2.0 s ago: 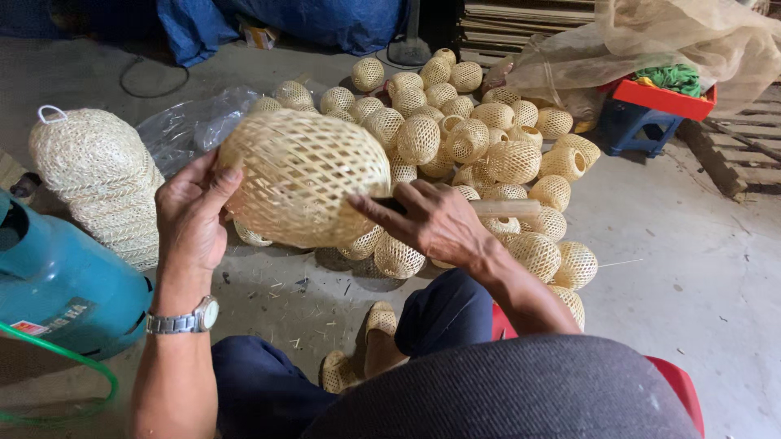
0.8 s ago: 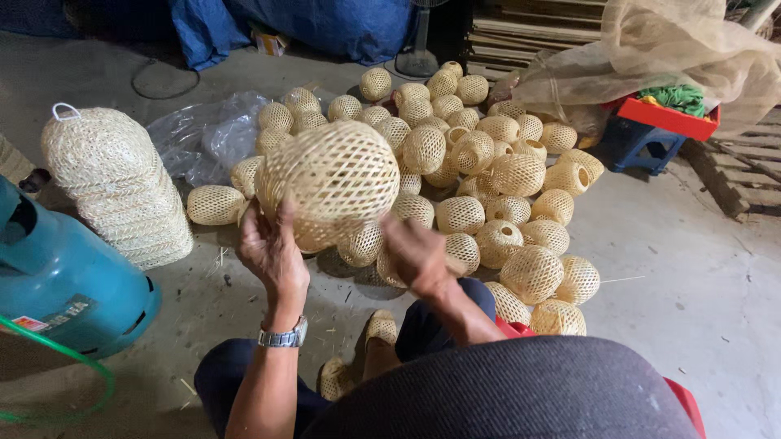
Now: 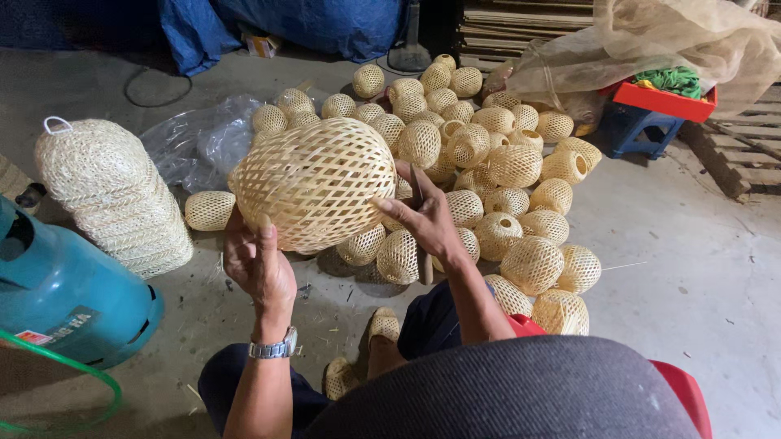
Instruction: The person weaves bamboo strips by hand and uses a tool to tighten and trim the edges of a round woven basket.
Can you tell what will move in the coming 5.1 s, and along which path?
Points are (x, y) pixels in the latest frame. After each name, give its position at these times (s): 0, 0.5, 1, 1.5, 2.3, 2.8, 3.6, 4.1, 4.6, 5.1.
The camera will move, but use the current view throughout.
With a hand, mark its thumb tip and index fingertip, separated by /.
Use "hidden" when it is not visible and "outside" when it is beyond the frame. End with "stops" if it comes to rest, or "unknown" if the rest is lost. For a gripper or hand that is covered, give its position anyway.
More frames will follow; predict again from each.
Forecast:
large oval woven bamboo basket: (314, 184) (305, 183) (310, 190) (317, 188) (341, 219) (337, 219) (332, 233) (323, 236) stops
knife with wooden handle: (422, 229) (411, 221) (414, 240) (416, 248) (406, 250) (403, 246) (403, 253) (409, 274) stops
left hand: (265, 225)/(242, 195) (253, 218)/(234, 190) (255, 217)/(233, 178) (258, 221)/(238, 184) (265, 243)/(267, 198) (339, 310)/(268, 204) (323, 289)/(276, 200) (319, 308)/(262, 200) (320, 314)/(255, 206) (323, 311)/(254, 211)
right hand: (383, 202)/(389, 162) (381, 209)/(392, 167) (388, 218)/(398, 180) (365, 245)/(385, 210) (382, 263)/(401, 183) (373, 284)/(398, 186) (370, 285)/(384, 195) (361, 305)/(380, 240) (361, 303)/(371, 249) (360, 300)/(370, 254)

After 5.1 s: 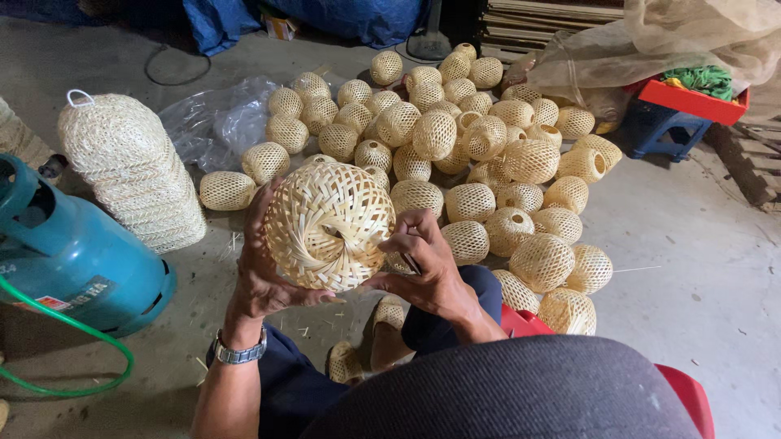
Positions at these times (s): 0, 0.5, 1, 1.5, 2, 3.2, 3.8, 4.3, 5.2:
large oval woven bamboo basket: (330, 227) (333, 245) (327, 232) (322, 224) (325, 224) (324, 235) (323, 243) (322, 243) (315, 244)
knife with wooden handle: (414, 266) (417, 261) (411, 276) (401, 275) (407, 276) (410, 273) (410, 268) stops
left hand: (331, 300)/(267, 195) (285, 267)/(273, 187) (311, 287)/(266, 191) (324, 296)/(259, 202) (336, 292)/(256, 214) (332, 307)/(253, 231) (330, 320)/(258, 233) (332, 320)/(259, 236) (336, 319)/(260, 255)
right hand: (368, 291)/(381, 245) (374, 274)/(380, 199) (359, 285)/(377, 237) (357, 282)/(374, 250) (359, 277)/(378, 255) (367, 276)/(376, 250) (364, 296)/(377, 249) (370, 290)/(382, 241) (369, 300)/(377, 252)

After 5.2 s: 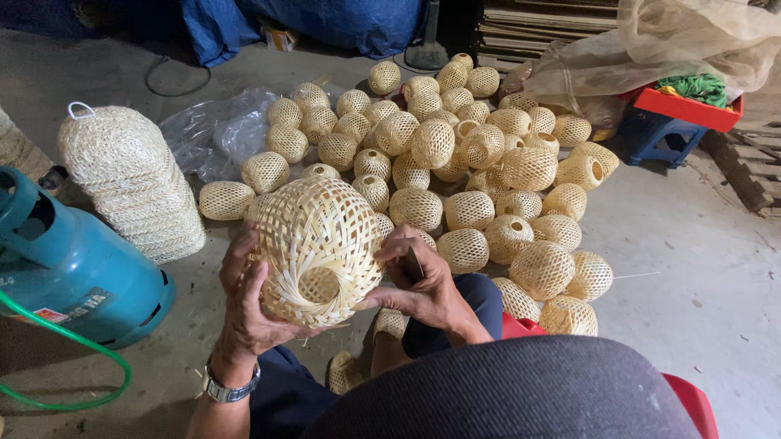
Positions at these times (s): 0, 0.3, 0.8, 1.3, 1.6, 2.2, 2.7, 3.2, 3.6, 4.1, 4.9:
large oval woven bamboo basket: (316, 251) (311, 256) (317, 243) (318, 238) (320, 237) (287, 226) (262, 220) (273, 218) (270, 219) (264, 218) (252, 218)
knife with wooden handle: (412, 272) (421, 268) (405, 265) (402, 283) (401, 278) (423, 268) (382, 286) (403, 281) (395, 284) (395, 287) (381, 285)
left hand: (337, 326)/(262, 263) (321, 330)/(242, 243) (307, 334)/(244, 225) (325, 314)/(250, 228) (332, 307)/(251, 228) (337, 281)/(280, 238) (316, 249)/(311, 230) (318, 252)/(317, 230) (325, 249)/(308, 224) (314, 245)/(319, 221) (309, 241)/(305, 215)
right hand: (370, 307)/(378, 259) (389, 282)/(392, 225) (363, 296)/(381, 214) (355, 301)/(367, 254) (355, 293)/(371, 256) (402, 240)/(397, 197) (341, 282)/(347, 216) (354, 265)/(344, 227) (364, 268)/(354, 225) (346, 279)/(350, 215) (348, 274)/(344, 222)

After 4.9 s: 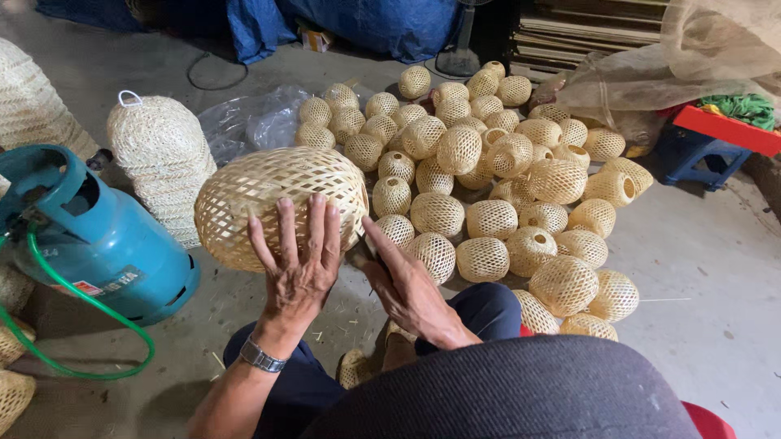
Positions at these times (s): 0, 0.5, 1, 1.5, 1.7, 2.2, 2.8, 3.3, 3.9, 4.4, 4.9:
large oval woven bamboo basket: (282, 209) (278, 203) (279, 205) (307, 213) (315, 208) (345, 222) (364, 242) (351, 230) (335, 218) (334, 226) (329, 222)
knife with wooden handle: (400, 282) (392, 286) (389, 277) (426, 257) (440, 275) (418, 286) (427, 266) (438, 239) (417, 274) (424, 276) (430, 274)
left hand: (333, 235)/(332, 209) (341, 239)/(343, 209) (326, 232)/(336, 200) (357, 262)/(315, 195) (362, 261)/(309, 199) (389, 287)/(335, 215) (372, 289)/(328, 197) (365, 277)/(300, 185) (363, 286)/(285, 204) (370, 288)/(288, 211) (346, 284)/(264, 202)
right hand: (369, 269)/(369, 218) (357, 267)/(369, 205) (360, 249)/(356, 211) (435, 228)/(443, 177) (432, 214)/(438, 184) (404, 263)/(406, 198) (423, 224)/(403, 193) (409, 213)/(416, 190) (390, 260)/(399, 207) (378, 271)/(401, 217) (407, 264)/(406, 235)

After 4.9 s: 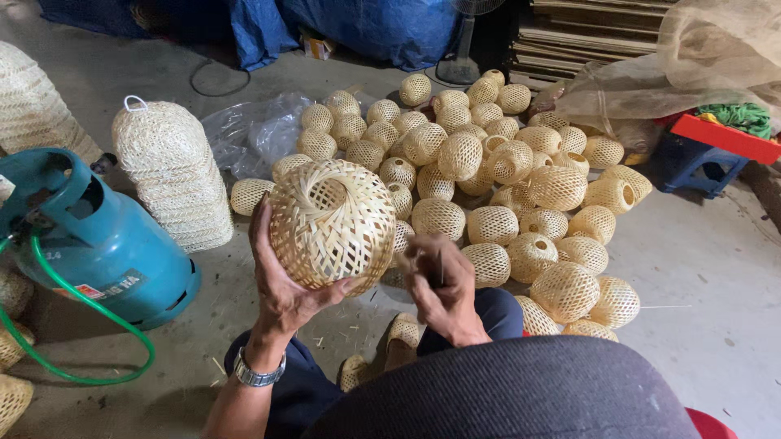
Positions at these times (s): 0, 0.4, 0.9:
knife with wooden handle: (431, 278) (412, 303) (401, 307)
right hand: (408, 269)/(407, 240) (380, 318)/(370, 259) (370, 330)/(363, 259)

